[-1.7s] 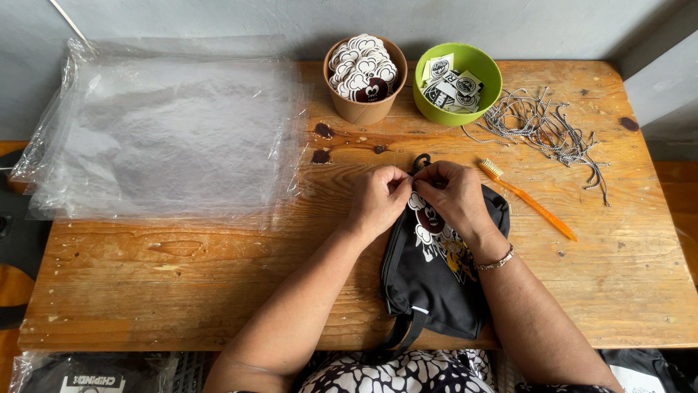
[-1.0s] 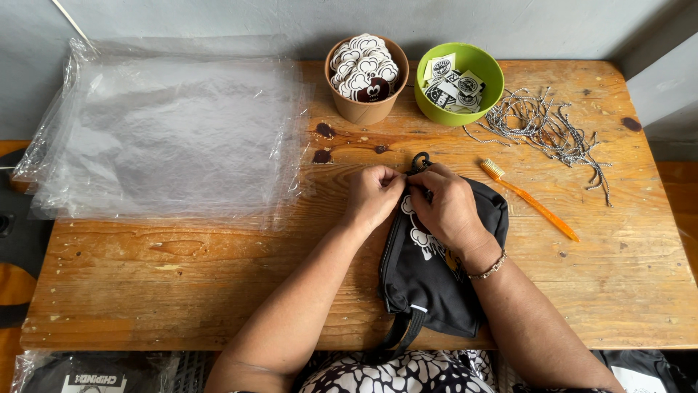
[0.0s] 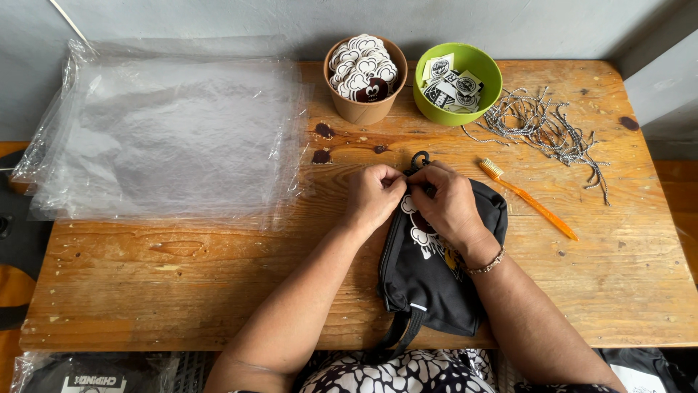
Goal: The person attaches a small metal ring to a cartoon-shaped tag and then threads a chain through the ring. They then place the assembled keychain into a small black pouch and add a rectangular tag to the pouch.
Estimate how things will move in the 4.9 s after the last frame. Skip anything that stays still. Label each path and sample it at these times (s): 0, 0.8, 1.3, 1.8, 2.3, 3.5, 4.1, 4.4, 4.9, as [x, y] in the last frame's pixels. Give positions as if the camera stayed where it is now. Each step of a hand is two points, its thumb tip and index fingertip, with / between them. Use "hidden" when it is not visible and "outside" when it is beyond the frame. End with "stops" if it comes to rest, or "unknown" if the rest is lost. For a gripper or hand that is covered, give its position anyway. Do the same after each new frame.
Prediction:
skull-and-crossbones hang tag: [421, 219] [424, 217] [424, 213] [429, 215] [436, 217] [428, 215] [425, 213] [428, 217] [430, 221]
left hand: [402, 180]/[405, 180] [404, 182]/[405, 178] [403, 181]/[407, 177] [413, 184]/[411, 180] [420, 186]/[420, 190] [430, 192]/[435, 187] [422, 185]/[425, 179] [416, 195]/[418, 192] [417, 199]/[415, 202]
right hand: [416, 190]/[409, 183] [412, 182]/[410, 176] [413, 179]/[413, 175] [414, 185]/[411, 177] [418, 191]/[418, 185] [452, 161]/[429, 165] [456, 161]/[450, 155] [415, 181]/[412, 174] [419, 181]/[416, 183]

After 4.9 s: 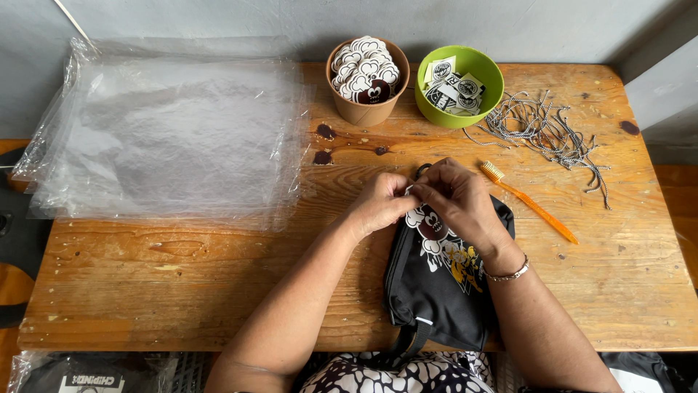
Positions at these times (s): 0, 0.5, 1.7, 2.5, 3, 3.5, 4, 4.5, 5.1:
skull-and-crossbones hang tag: [431, 224] [427, 219] [428, 218] [421, 216] [424, 214] stops
left hand: [418, 202]/[416, 204] [397, 180]/[395, 164] [413, 187]/[414, 183] [411, 185]/[417, 181] [413, 183]/[410, 185] [404, 186]/[407, 186] [408, 187]/[416, 175] [407, 186]/[414, 180] [408, 190]/[410, 184]
right hand: [420, 183]/[417, 185] [417, 185]/[416, 188] [418, 189]/[423, 188] [415, 187]/[415, 187] [418, 191]/[418, 191] [414, 188]/[413, 184] stops

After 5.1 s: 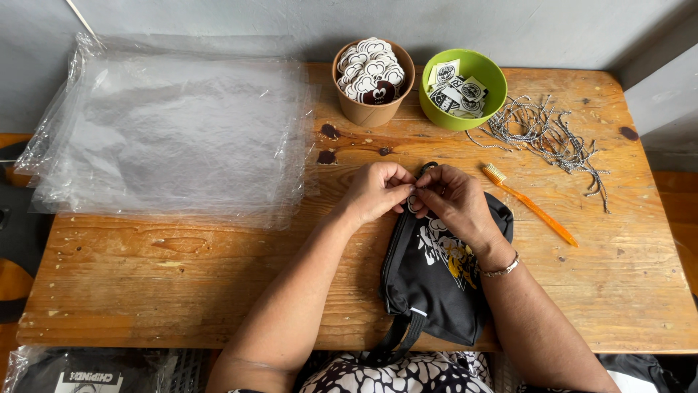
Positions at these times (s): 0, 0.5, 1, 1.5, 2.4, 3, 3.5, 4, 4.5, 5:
black printed zipper pouch: [441, 267] [442, 269] [443, 272] [441, 274] [442, 270] [432, 267] [433, 272] [419, 258] [424, 227] [423, 226]
skull-and-crossbones hang tag: [425, 211] [432, 212] [432, 217] [428, 218] [433, 208] [435, 209] [453, 221] [464, 239] [463, 199] [461, 196]
left hand: [412, 191]/[414, 184] [418, 192]/[416, 190] [418, 196]/[423, 181] [418, 185]/[421, 179] [406, 189]/[402, 187] [409, 231]/[404, 192] [409, 248]/[397, 217] [404, 211]/[408, 199] [416, 176]/[423, 162] [420, 207]/[405, 173]
right hand: [416, 193]/[414, 187] [421, 191]/[422, 185] [423, 196]/[424, 190] [426, 182]/[425, 182] [433, 193]/[436, 186] [449, 199]/[456, 183] [458, 218]/[451, 177] [457, 223]/[449, 193] [431, 204]/[447, 162] [426, 207]/[435, 170]

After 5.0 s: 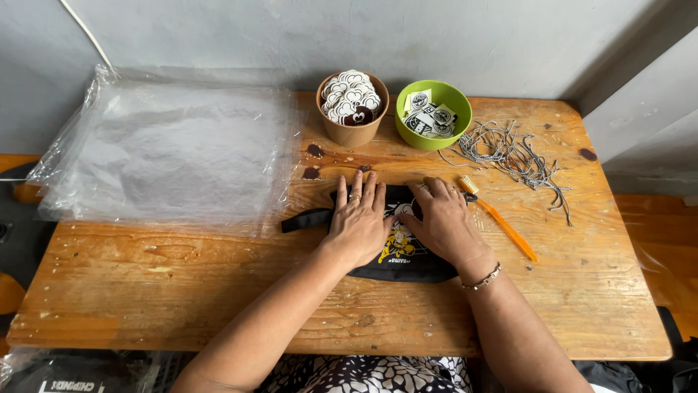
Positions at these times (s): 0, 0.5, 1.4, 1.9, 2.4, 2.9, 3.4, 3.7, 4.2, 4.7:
white rectangular NAWRI sticker: hidden hidden [427, 102] [428, 131] [458, 90] [418, 145] [370, 216] [364, 236] [359, 247] [360, 261]
pale yellow sticker backing paper: hidden hidden hidden [412, 147] [436, 100] [423, 120] stops
left hand: [393, 215]/[381, 186] [408, 119]/[416, 112] [419, 104]/[423, 95] [423, 139]/[422, 123] [429, 92]/[433, 83] [414, 130]/[417, 120] [363, 218]/[369, 210] [352, 229]/[359, 227] [340, 235]/[343, 231] [344, 258]/[330, 244]
right hand: [402, 218]/[409, 184] [438, 124]/[437, 120] [435, 100]/[434, 94] [434, 118]/[438, 117] [467, 90]/[474, 88] [424, 133]/[427, 131] [387, 226]/[386, 214] [381, 234]/[378, 227] [373, 241]/[370, 237] [371, 254]/[366, 249]

